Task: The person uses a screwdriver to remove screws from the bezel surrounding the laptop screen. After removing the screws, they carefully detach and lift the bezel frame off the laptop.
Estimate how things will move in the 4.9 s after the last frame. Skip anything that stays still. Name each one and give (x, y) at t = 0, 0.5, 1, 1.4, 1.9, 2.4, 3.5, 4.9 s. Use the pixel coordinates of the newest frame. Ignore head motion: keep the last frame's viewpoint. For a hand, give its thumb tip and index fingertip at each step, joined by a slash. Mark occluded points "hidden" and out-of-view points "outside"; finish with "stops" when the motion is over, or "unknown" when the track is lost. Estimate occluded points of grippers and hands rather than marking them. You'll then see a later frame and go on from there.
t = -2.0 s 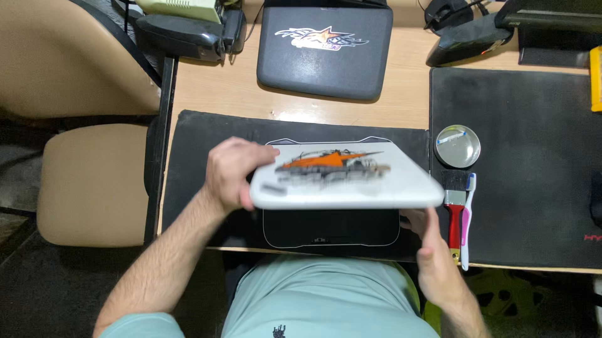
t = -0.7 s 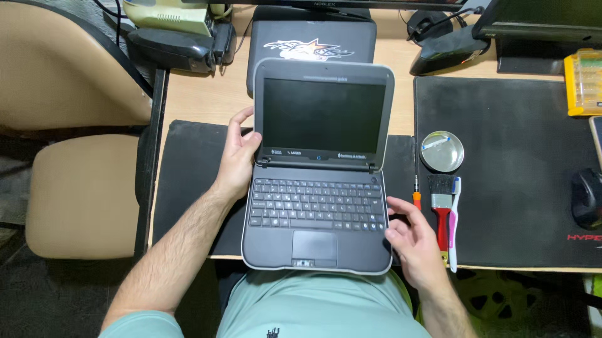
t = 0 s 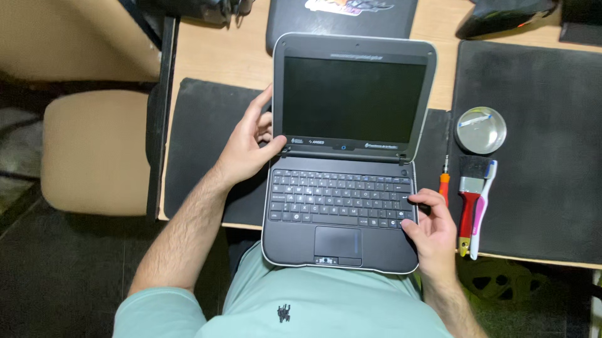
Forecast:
white and black netbook: (342, 158) (344, 161) (341, 161) (341, 192) (341, 239) stops
orange-handled screwdriver: (444, 182) (444, 182) (444, 182) (444, 182) (444, 182) (444, 182) (440, 184) (298, 120)
left hand: (284, 138)/(275, 85) (290, 146)/(274, 85) (279, 131)/(285, 110) (279, 155)/(287, 141) (279, 209)/(267, 202) (282, 216)/(262, 204) (306, 131)/(298, 129) (283, 142)/(279, 136)
right hand: (403, 220)/(412, 200) (401, 220)/(408, 201) (404, 225)/(401, 207) (407, 281)/(415, 259) (424, 310)/(426, 296) (422, 307)/(423, 297) (427, 193)/(448, 182) (290, 128)/(289, 114)

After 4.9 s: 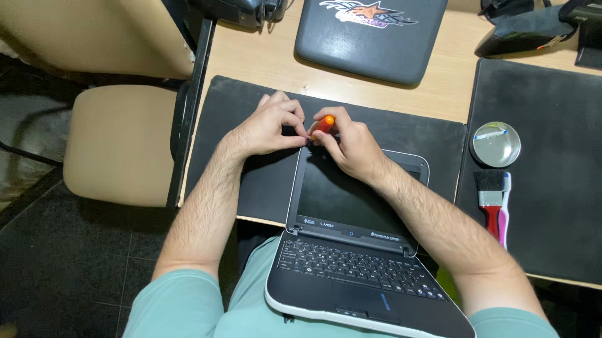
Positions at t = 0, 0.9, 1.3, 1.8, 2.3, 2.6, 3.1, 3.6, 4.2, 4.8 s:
orange-handled screwdriver: (324, 126) (312, 124) (313, 125) (308, 131) (316, 128) stops
right hand: (315, 133)/(316, 120) (311, 135)/(309, 113) (306, 134)/(304, 117) (304, 132)/(298, 129) (317, 115)/(310, 109) (315, 115)/(302, 114) (315, 114)/(305, 106) (309, 124)/(311, 113) (318, 111)/(303, 111) (317, 116)/(314, 110)

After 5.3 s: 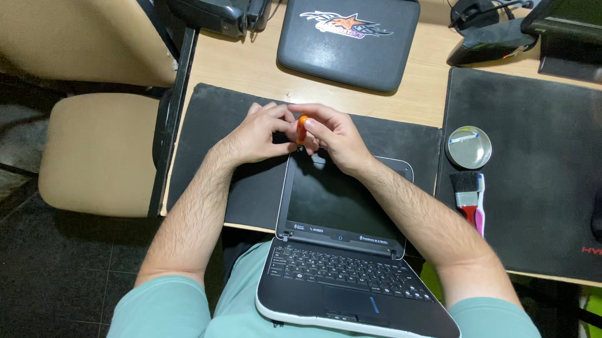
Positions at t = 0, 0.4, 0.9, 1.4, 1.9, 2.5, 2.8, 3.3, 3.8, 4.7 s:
orange-handled screwdriver: (301, 131) (303, 130) (308, 122) (401, 122) (514, 121) (512, 162) (494, 196) (505, 191) (479, 135) (441, 159)
red-handled paintbrush: (467, 204) (467, 204) (467, 204) (467, 204) (467, 204) (467, 204) (477, 208) (495, 200) (548, 200) (548, 200)
pink and white toothbrush: (481, 207) (481, 207) (481, 207) (481, 207) (481, 207) (481, 207) (484, 195) (498, 188) (559, 194) (559, 194)
round metal tin: (468, 148) (468, 148) (468, 148) (468, 148) (468, 148) (468, 148) (468, 148) (468, 148) (463, 149) (442, 141)
right hand: (305, 121)/(293, 107) (306, 119)/(298, 109) (314, 107)/(300, 102) (422, 101)/(408, 100) (495, 120)/(497, 125) (458, 189)/(499, 176) (469, 226)/(490, 207) (504, 215)/(498, 197) (450, 169)/(476, 126) (422, 164)/(434, 152)

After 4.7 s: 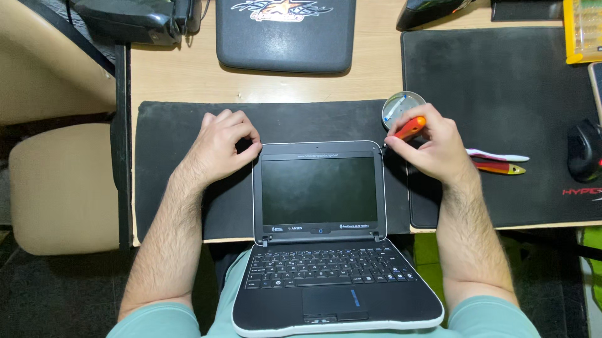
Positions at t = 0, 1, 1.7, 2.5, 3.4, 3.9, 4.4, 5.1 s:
orange-handled screwdriver: (407, 130) (402, 133) (396, 137) (397, 133) (391, 135) (393, 129) stops
right hand: (390, 138)/(398, 123) (382, 138)/(395, 132) (387, 143)/(398, 120) (396, 135)/(405, 121) (400, 126)/(399, 123) (407, 115)/(391, 114) (403, 122)/(396, 109) (401, 127)/(391, 111)

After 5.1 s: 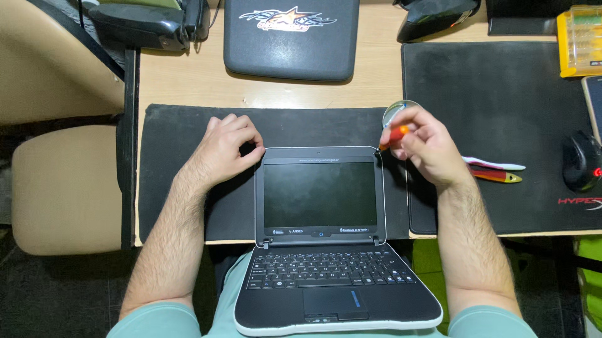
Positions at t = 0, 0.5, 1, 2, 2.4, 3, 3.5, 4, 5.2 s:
orange-handled screwdriver: (395, 136) (417, 119) (394, 130) (392, 133) (392, 133) (390, 137) (393, 136) (405, 124) (428, 152)
left hand: (262, 149)/(256, 150) (262, 149)/(256, 151) (263, 149)/(256, 150) (262, 149)/(256, 150) (263, 150)/(256, 150) (263, 150)/(256, 151) (265, 150)/(268, 147) stops
right hand: (400, 134)/(391, 119) (432, 111)/(421, 100) (396, 125)/(394, 114) (395, 129)/(393, 117) (393, 133)/(391, 119) (399, 132)/(387, 127) (386, 148)/(391, 121) (411, 121)/(404, 107) (401, 160)/(424, 135)

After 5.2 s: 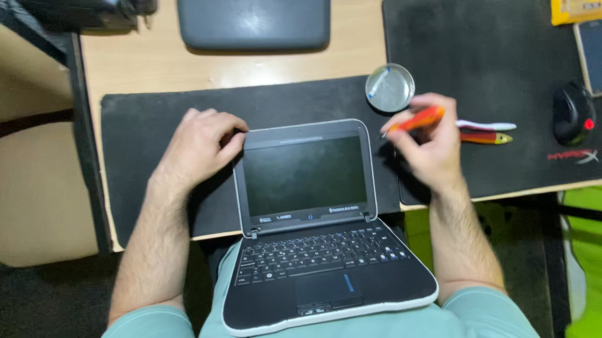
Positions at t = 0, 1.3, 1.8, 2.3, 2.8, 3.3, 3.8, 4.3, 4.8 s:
orange-handled screwdriver: (415, 120) (389, 213) (385, 213) (390, 216) (382, 216) (386, 213) (381, 215) (385, 214) (388, 203)
left hand: (242, 136)/(247, 130) (239, 151)/(239, 133) (245, 150)/(239, 134) stops
right hand: (387, 131)/(410, 102) (373, 218)/(379, 207) (388, 224)/(388, 208) (391, 225)/(384, 217) (391, 219)/(377, 219) (392, 221)/(381, 203) (389, 214)/(370, 215) (385, 229)/(375, 207) (390, 210)/(376, 202)

